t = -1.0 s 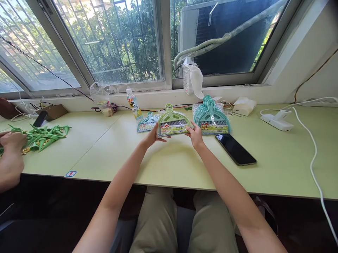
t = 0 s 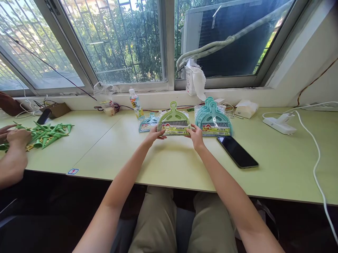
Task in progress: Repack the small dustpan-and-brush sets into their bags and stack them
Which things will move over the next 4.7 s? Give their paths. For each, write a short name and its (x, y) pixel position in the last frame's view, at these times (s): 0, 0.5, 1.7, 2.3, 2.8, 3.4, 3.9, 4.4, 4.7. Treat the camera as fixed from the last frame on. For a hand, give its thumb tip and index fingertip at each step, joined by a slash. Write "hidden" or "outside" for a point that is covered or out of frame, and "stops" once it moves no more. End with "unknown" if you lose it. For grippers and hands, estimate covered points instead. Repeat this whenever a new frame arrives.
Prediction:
bagged lime-green dustpan set: (174, 122) (165, 122) (152, 121) (153, 120) (147, 120) stops
teal dustpan: (215, 122) (215, 122) (215, 122) (215, 122) (214, 122) (214, 122) (216, 123) (190, 124) (177, 126)
small teal brush: (215, 120) (215, 120) (215, 120) (215, 120) (214, 121) (214, 120) (216, 122) (190, 123) (177, 125)
yellow-green label card: (216, 131) (216, 131) (216, 131) (216, 131) (214, 130) (216, 130) (220, 132) (195, 132) (181, 134)
clear plastic bag: (215, 125) (215, 125) (215, 125) (215, 125) (214, 124) (215, 125) (217, 126) (191, 127) (178, 128)
left hand: (167, 130)/(165, 128) (158, 128)/(154, 127) (142, 126)/(137, 124) (157, 130)/(159, 125) (157, 130)/(156, 123) (155, 130)/(156, 121) (154, 132)/(155, 126) (167, 123)/(173, 122) (171, 126)/(168, 123)
right hand: (187, 128)/(188, 124) (181, 129)/(183, 125) (181, 130)/(179, 131) (186, 128)/(182, 128) (227, 128)/(231, 126) (231, 128)/(232, 126) (238, 122)/(238, 123) (209, 120)/(208, 120) (193, 127)/(192, 121)

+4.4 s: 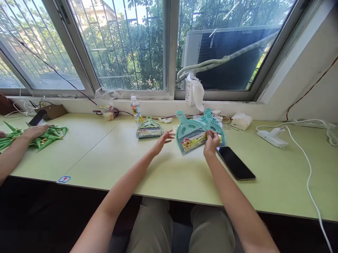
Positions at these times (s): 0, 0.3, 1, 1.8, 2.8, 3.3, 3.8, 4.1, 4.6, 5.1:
teal dustpan: (190, 134) (178, 136) (174, 131) (172, 138) (177, 139) (175, 143) (174, 143) (183, 132) (157, 125) (162, 128)
small teal brush: (190, 133) (178, 134) (174, 130) (172, 138) (178, 139) (176, 143) (176, 142) (183, 130) (159, 126) (163, 129)
yellow-green label card: (194, 142) (181, 143) (178, 138) (177, 144) (183, 141) (181, 144) (180, 143) (188, 135) (186, 148) (188, 149)
clear plastic bag: (191, 136) (179, 138) (176, 133) (172, 139) hidden hidden (111, 150) stops
left hand: (168, 132)/(173, 130) (171, 135)/(169, 132) (166, 132)/(161, 127) unknown
right hand: (208, 131)/(207, 131) (193, 137)/(192, 131) (187, 137)/(186, 139) (182, 140)/(185, 136) (187, 138)/(190, 134) (183, 141)/(186, 137) (183, 140)/(186, 137) (192, 135)/(195, 133) (187, 142)/(185, 138) (190, 145)/(187, 134)

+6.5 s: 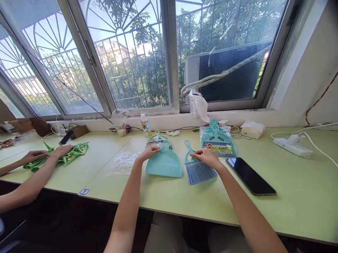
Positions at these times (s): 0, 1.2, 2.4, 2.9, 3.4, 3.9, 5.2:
teal dustpan: hidden (168, 168) (191, 169) (192, 169) (190, 169) (190, 169) (172, 144)
small teal brush: (196, 167) (199, 169) (189, 173) (189, 173) (189, 169) (190, 169) (173, 145)
yellow-green label card: hidden hidden (192, 154) (192, 154) (192, 154) (192, 154) (192, 165)
right hand: (190, 153)/(194, 158) (194, 158)/(196, 159) (184, 162)/(187, 162) (184, 162)/(186, 161) (191, 154)/(192, 155) (198, 157)/(196, 156) (190, 167)/(187, 155)

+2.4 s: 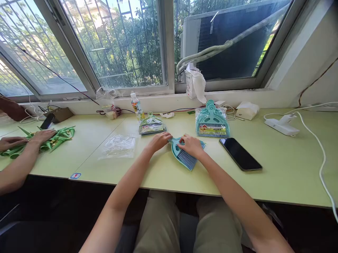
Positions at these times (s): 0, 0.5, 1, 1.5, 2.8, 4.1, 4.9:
teal dustpan: (185, 150) (186, 151) (184, 150) (183, 151) (166, 127) (168, 128) (175, 129)
small teal brush: (183, 154) (183, 154) (183, 150) (183, 150) (167, 127) (169, 129) (176, 129)
yellow-green label card: (186, 136) (186, 136) (186, 136) (186, 136) (186, 147) (184, 134) (184, 131)
left hand: (168, 141)/(172, 139) (167, 141)/(172, 140) (164, 137)/(166, 133) (161, 134)/(163, 136) (162, 130)/(159, 126) (168, 133)/(164, 128) (177, 138)/(169, 125)
right hand: (178, 144)/(181, 144) (178, 144)/(180, 143) (186, 136)/(186, 137) (192, 138)/(190, 138) (184, 149)/(181, 137) (183, 132)/(186, 137) (186, 130)/(190, 133)

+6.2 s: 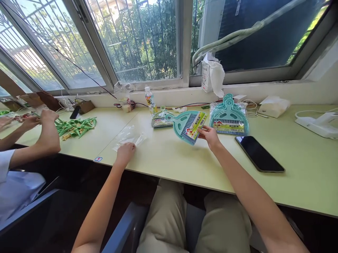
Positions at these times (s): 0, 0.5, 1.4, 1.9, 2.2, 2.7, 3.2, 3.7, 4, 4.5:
teal dustpan: (187, 126) (189, 125) (193, 122) (196, 122) (189, 127) (193, 120) (190, 119) (190, 120) (191, 120) (193, 120)
small teal brush: (187, 125) (190, 124) (193, 122) (197, 121) (189, 126) (193, 119) (191, 118) (191, 118) (192, 119) (194, 118)
yellow-green label card: (196, 125) (199, 124) (204, 120) (207, 120) (197, 126) (203, 121) (200, 121) (199, 124) stops
clear plastic bag: (130, 137) (136, 126) (160, 129) (165, 112) (171, 115) (182, 113) (187, 117) (189, 118) (190, 119) (193, 120)
left hand: (133, 148)/(135, 148) (136, 131)/(137, 129) (163, 131)/(163, 130) (172, 119)/(173, 116) (177, 123)/(178, 119) (166, 117)/(153, 115) (185, 125)/(183, 119) (191, 130)/(184, 118) stops
right hand: (195, 128)/(198, 127) (198, 128)/(200, 127) (204, 124)/(206, 123) (205, 124)/(207, 123) (198, 129)/(200, 127) (202, 124)/(204, 123) (199, 125)/(202, 124) (198, 126)/(201, 123) (204, 123)/(207, 118) (205, 120)/(207, 117)

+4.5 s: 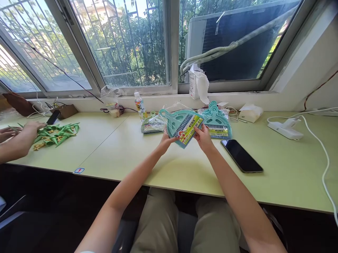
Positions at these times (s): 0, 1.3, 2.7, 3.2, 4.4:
teal dustpan: (183, 126) (187, 128) (184, 123) (186, 123) (175, 125)
small teal brush: (184, 124) (188, 128) (184, 122) (186, 122) (175, 123)
yellow-green label card: (190, 129) (193, 136) (189, 130) (191, 129) (176, 130)
clear plastic bag: (183, 126) (188, 131) (185, 125) (187, 125) (175, 127)
left hand: (180, 138)/(173, 123) (186, 141)/(183, 132) (182, 134)/(177, 128) (186, 135)/(184, 131) unknown
right hand: (194, 126)/(196, 123) (202, 126)/(201, 129) (191, 130)/(195, 126) (192, 129)/(196, 126) (194, 129)/(192, 129)

